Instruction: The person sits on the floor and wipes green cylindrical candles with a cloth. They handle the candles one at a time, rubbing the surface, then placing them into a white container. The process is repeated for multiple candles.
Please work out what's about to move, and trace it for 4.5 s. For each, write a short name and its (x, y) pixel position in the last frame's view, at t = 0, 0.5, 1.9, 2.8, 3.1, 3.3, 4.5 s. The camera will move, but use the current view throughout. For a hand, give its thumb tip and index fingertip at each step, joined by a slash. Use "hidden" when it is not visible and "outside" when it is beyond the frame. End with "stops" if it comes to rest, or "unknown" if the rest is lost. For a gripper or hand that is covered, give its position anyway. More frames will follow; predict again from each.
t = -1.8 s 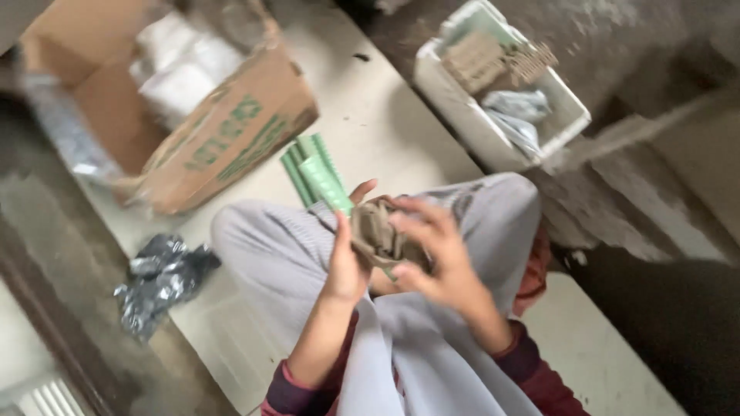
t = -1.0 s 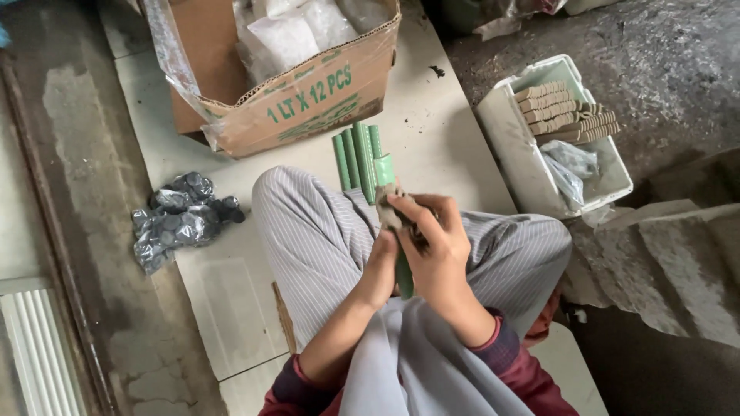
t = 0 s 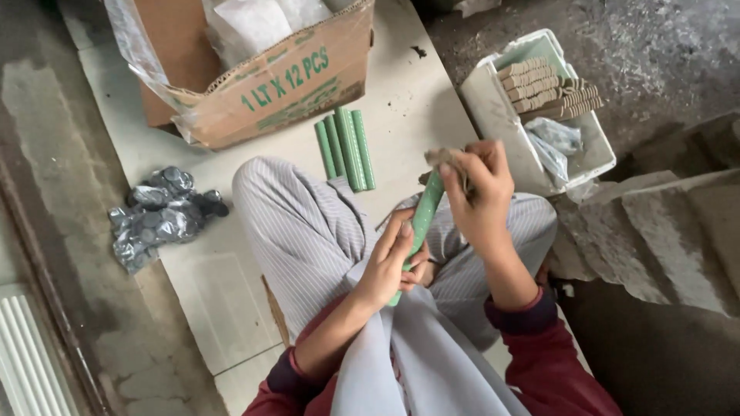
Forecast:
brown wiping cloth: (449, 165) (474, 146) (394, 231) (383, 172) (379, 235) (393, 266) (390, 242)
green ribbed candle: (417, 231) (419, 231) (382, 181) (375, 188) (351, 164) (343, 158) (362, 153)
left hand: (408, 227)/(426, 211) (406, 229)/(426, 212) (374, 180)/(395, 153) (370, 186)/(371, 142) (340, 159)/(336, 118) (343, 157)/(329, 117) (364, 134)/(357, 127)
right hand: (445, 159)/(440, 155) (481, 137)/(472, 150) (398, 229)/(393, 199) (387, 201)/(373, 166) (383, 266)/(368, 242) (400, 275)/(391, 274) (392, 210)/(385, 207)

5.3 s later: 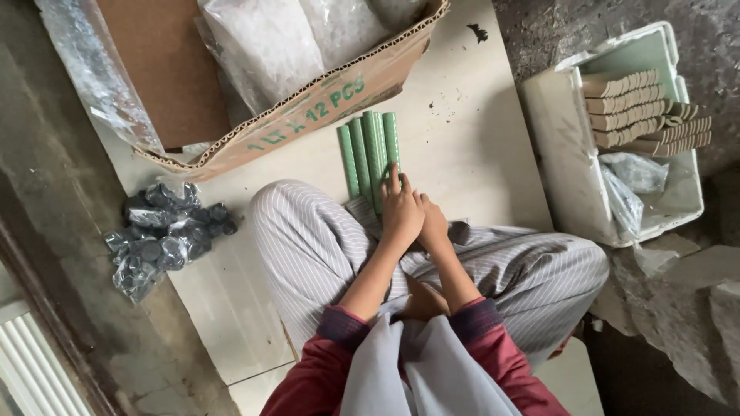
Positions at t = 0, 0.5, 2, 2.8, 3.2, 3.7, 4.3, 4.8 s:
brown wiping cloth: (445, 237) (464, 261) (437, 231) (624, 307) (481, 378) (480, 388) (598, 349) (504, 364)
green ribbed candle: (392, 156) (392, 171) stops
green ribbed candle: hidden hidden (651, 54) (576, 265) (535, 281) (494, 287) (496, 350) (448, 268)
left hand: (415, 195)/(403, 177) (496, 156)/(496, 138) (680, 36)/(673, 38) (502, 372)/(497, 318) (448, 372)/(462, 365) (440, 372)/(447, 375) (428, 402)/(438, 358) outside/(458, 308)
right hand: (411, 214)/(415, 200) (458, 231)/(454, 240) (445, 196)/(435, 207) (672, 315)/(704, 280) outside/(457, 397) outside/(449, 399) (609, 320)/(587, 286) (529, 321)/(515, 305)

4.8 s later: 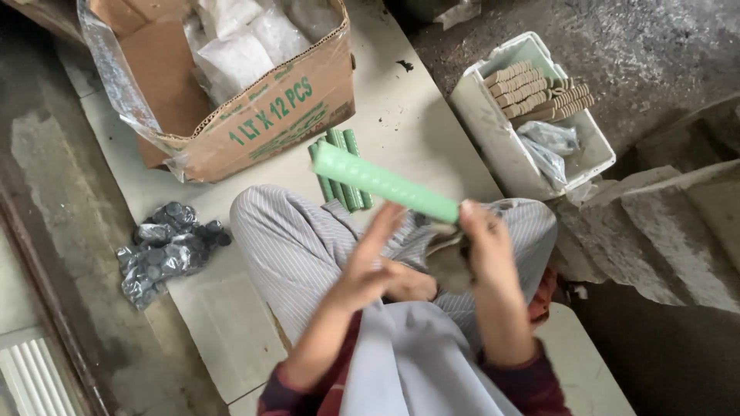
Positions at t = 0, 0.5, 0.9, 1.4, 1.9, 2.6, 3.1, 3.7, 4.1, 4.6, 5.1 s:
brown wiping cloth: (453, 257) (492, 237) (449, 172) (477, 134) (462, 215) (443, 185) (404, 239) (478, 233) (472, 182) (384, 230) (404, 259)
green ribbed candle: (391, 185) (388, 188) (417, 229) (428, 225) (441, 248) (420, 216) (405, 187) (404, 179) (424, 213) (408, 191) (356, 177)
left hand: (399, 273)/(397, 199) (350, 234)/(409, 252) (364, 254)/(408, 291) (374, 242)/(402, 288) (374, 245)/(412, 294) (375, 233)/(429, 244) (365, 218)/(402, 225) (394, 224)/(394, 224) (378, 238)/(418, 215) (345, 212)/(401, 200) (358, 194)/(358, 186)
right hand: (457, 206)/(453, 210) (536, 248)/(520, 211) (447, 203)/(433, 200) (489, 139)/(481, 127) (484, 179)/(483, 175) (444, 207)/(434, 186) (405, 265)/(391, 253) (492, 222)/(502, 189) (465, 181)/(465, 147) (395, 249)/(376, 230) (378, 235)/(375, 217)

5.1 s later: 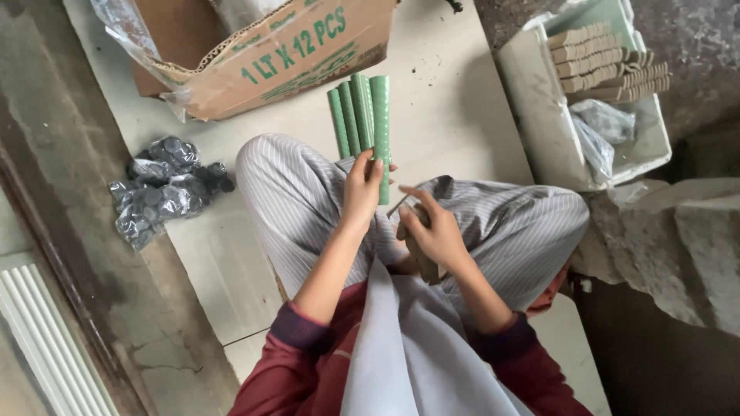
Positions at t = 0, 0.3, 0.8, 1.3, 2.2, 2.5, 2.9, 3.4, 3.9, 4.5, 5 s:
brown wiping cloth: (423, 243) (403, 211) (402, 213) (452, 215) (484, 197) (476, 194) (477, 174) (543, 189) (476, 205) (492, 182) (437, 235)
green ribbed candle: (380, 140) (386, 122) (379, 118) (379, 126) stops
green ribbed candle: hidden hidden hidden hidden hidden (603, 10) outside (533, 93) (477, 180) (468, 198) (460, 202)
left hand: (381, 160)/(382, 150) (391, 146)/(381, 137) (388, 156)/(375, 135) (438, 118)/(439, 100) (636, 6)/(623, 16) (614, 1)/(609, 8) outside (463, 236)/(466, 170) (432, 267)/(429, 230) (414, 263)/(420, 240) (398, 260)/(408, 240)
right hand: (399, 213)/(398, 191) (392, 169)/(396, 166) (386, 175)/(395, 161) (433, 181)/(427, 187) (476, 151)/(463, 169) (475, 150)/(461, 163) (503, 150)/(491, 139) (558, 198)/(590, 174) (500, 231)/(465, 211) (499, 226)/(465, 195) (434, 264)/(412, 238)

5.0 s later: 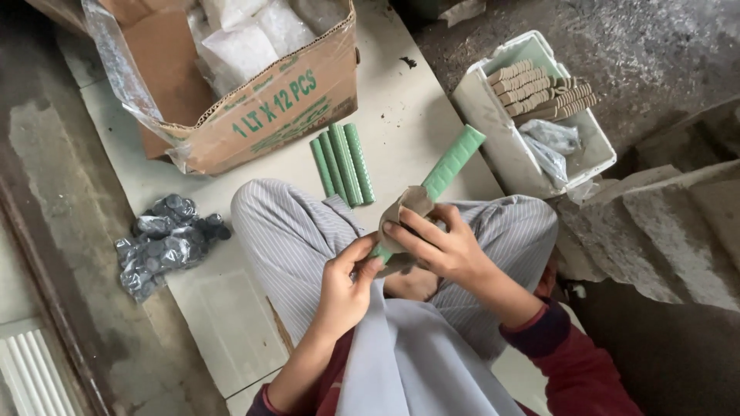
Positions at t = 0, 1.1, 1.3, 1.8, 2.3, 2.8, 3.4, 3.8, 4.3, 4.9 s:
brown wiping cloth: (407, 220) (482, 194) (481, 208) (487, 225) (455, 172) (437, 176) (392, 251) (389, 235) (380, 201) (400, 207)
green ribbed candle: (425, 194) (457, 248) (413, 248) (392, 178) (424, 228) (412, 226) (388, 202) (370, 166) (356, 155) (359, 160)
left hand: (380, 252)/(386, 235) (429, 309)/(420, 214) (472, 266)/(428, 204) (378, 219)/(408, 187) (379, 263)/(423, 233) (374, 249)/(411, 229) (357, 231)/(372, 235) (363, 194)/(360, 198) (357, 179)/(359, 158) (360, 191)/(363, 161)
right hand: (408, 244)/(387, 227) (526, 172)/(513, 174) (484, 196)/(487, 201) (496, 239)/(528, 204) (454, 189)/(429, 175) (443, 180)/(418, 165) (390, 223)/(390, 223) (375, 190)/(382, 195) (368, 177)/(372, 181) (389, 183)/(399, 188)

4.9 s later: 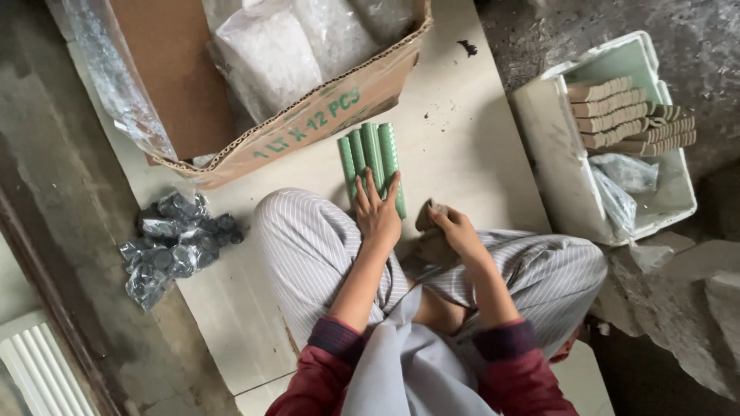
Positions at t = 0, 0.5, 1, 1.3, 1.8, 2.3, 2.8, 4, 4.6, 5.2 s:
brown wiping cloth: (432, 233) (484, 243) (475, 241) (481, 235) (461, 225) (557, 214) (482, 329) (533, 287) (446, 334) (473, 352)
green ribbed candle: hidden hidden hidden (606, 67) (675, 8) (545, 204) (498, 300) (444, 316) (344, 328) (461, 330)
left hand: (389, 207)/(397, 175) (555, 108)/(564, 96) (643, 80)/(628, 67) (633, 53)/(616, 67) (589, 68)/(591, 29) (496, 309)/(492, 268) (434, 357)/(440, 343) (396, 365)/(412, 349) (410, 387)/(421, 317) (426, 362)/(451, 401)
right hand: (425, 208)/(433, 208) (483, 210)/(475, 214) (473, 203)/(474, 217) (481, 198)/(478, 212) (476, 185)/(473, 188) (543, 237)/(575, 211) (485, 345)/(464, 330) (559, 307)/(535, 278) (450, 335)/(457, 330) (453, 389)/(455, 368)

